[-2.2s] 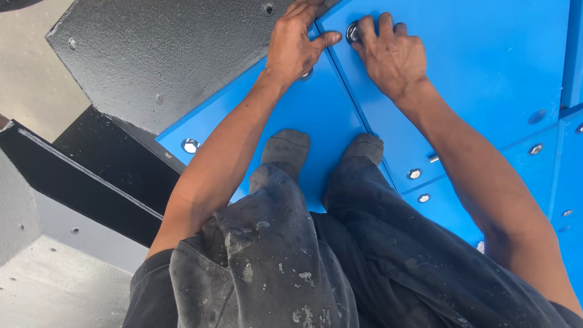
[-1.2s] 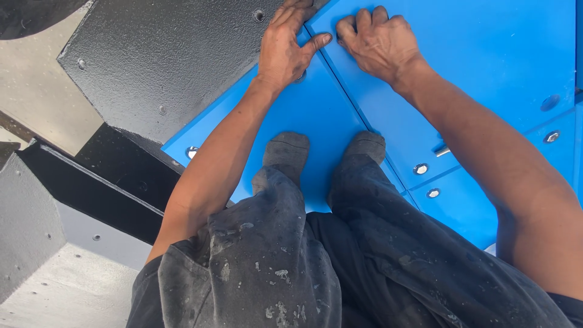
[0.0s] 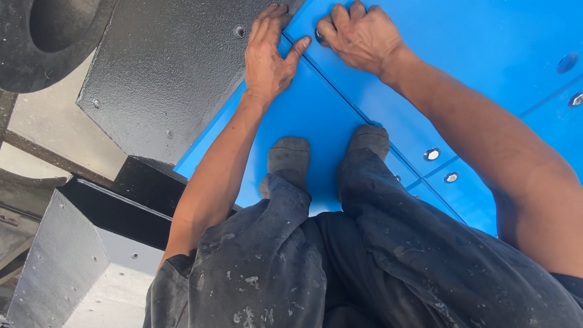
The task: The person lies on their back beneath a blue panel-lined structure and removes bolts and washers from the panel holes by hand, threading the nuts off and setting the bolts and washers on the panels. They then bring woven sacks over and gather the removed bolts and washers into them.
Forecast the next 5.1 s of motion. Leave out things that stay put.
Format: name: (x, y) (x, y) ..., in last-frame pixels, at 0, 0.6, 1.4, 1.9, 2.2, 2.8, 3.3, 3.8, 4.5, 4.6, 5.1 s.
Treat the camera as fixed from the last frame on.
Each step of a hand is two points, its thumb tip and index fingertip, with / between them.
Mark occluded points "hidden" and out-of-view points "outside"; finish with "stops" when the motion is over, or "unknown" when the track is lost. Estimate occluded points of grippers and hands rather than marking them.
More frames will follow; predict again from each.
right hand: (324, 40)/(335, 21) (319, 40)/(332, 26) (339, 36)/(329, 37) (331, 41)/(319, 36) (329, 40)/(322, 35) (321, 47)/(330, 20) (322, 41)/(333, 27) (320, 40)/(337, 16) (318, 37)/(334, 28) (318, 37)/(338, 17) (329, 35)/(333, 23)

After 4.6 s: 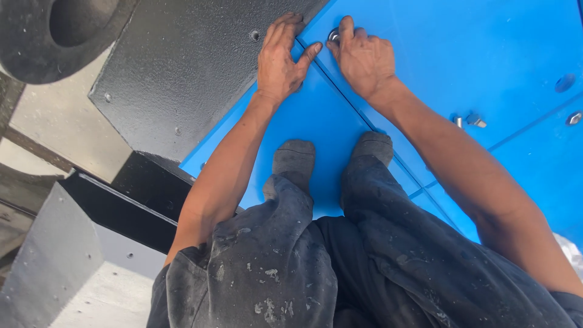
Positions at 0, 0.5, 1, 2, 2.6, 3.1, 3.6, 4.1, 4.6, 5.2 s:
silver hex bolt: (334, 36) (331, 40) (329, 43) (333, 35) (410, 114) (540, 187) (520, 153) (502, 155) (508, 165) outside
silver flat washer: hidden hidden hidden hidden (345, 39) (351, 44) (343, 40) (473, 123) (510, 167) outside
left hand: (319, 47)/(305, 26) (318, 46)/(302, 26) (318, 47)/(301, 24) (318, 45)/(302, 24) (348, 53)/(345, 42) (353, 48)/(354, 31) (348, 38)/(347, 33) (487, 122)/(472, 120) (522, 181)/(533, 169) outside
right hand: (329, 46)/(349, 28) (340, 44)/(345, 34) (331, 47)/(345, 36) (331, 37)/(349, 27) (423, 115)/(418, 116) (555, 201)/(540, 197) (535, 165)/(520, 167) (508, 164)/(512, 153) (520, 172)/(510, 157) outside

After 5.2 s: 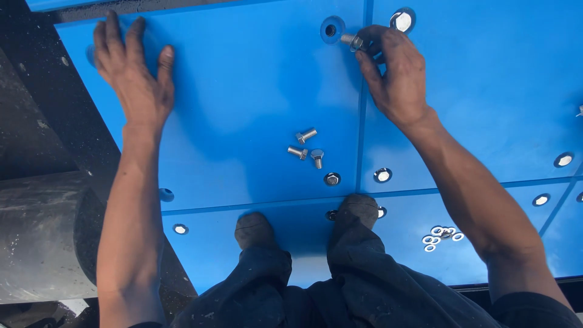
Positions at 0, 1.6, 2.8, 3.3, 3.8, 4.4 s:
silver hex bolt: (353, 41) (330, 32) hidden hidden hidden (329, 28)
silver flat washer: (356, 43) (327, 35) hidden hidden hidden (328, 29)
left hand: (169, 53)/(140, 21) (139, 105)/(92, 101) (138, 99)/(92, 98) (132, 98)/(90, 98) (256, 140)/(238, 119) (307, 164)/(306, 141)
right hand: (361, 52)/(367, 35) (334, 41)/(331, 31) (328, 43)/(336, 32) unknown

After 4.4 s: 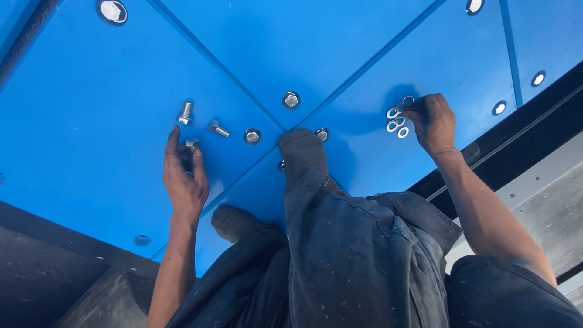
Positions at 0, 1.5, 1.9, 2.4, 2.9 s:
silver hex bolt: (190, 147) (53, 257) outside outside outside
silver flat washer: (407, 105) (39, 275) outside outside outside
left hand: (201, 150)/(184, 131) (69, 251)/(85, 231) (30, 208)/(4, 222) (15, 197)/outside (13, 198)/outside
right hand: (404, 114)/(418, 103) (57, 279)/(17, 273) outside outside outside

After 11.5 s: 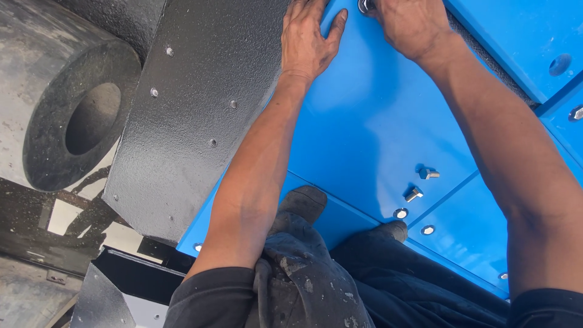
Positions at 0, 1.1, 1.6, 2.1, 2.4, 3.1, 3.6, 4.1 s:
silver hex bolt: hidden (364, 6) (392, 66) (425, 138) (445, 181) (449, 242) (460, 235) (460, 242)
silver flat washer: hidden (366, 6) (366, 6) (366, 6) (369, 5) (415, 107) (450, 218) (449, 243)
left hand: (344, 15)/outside (345, 15)/outside (344, 15)/outside (346, 17)/outside (354, 28)/(368, 5) (410, 137)/(400, 133) (451, 227)/(444, 222) (454, 245)/(447, 231)

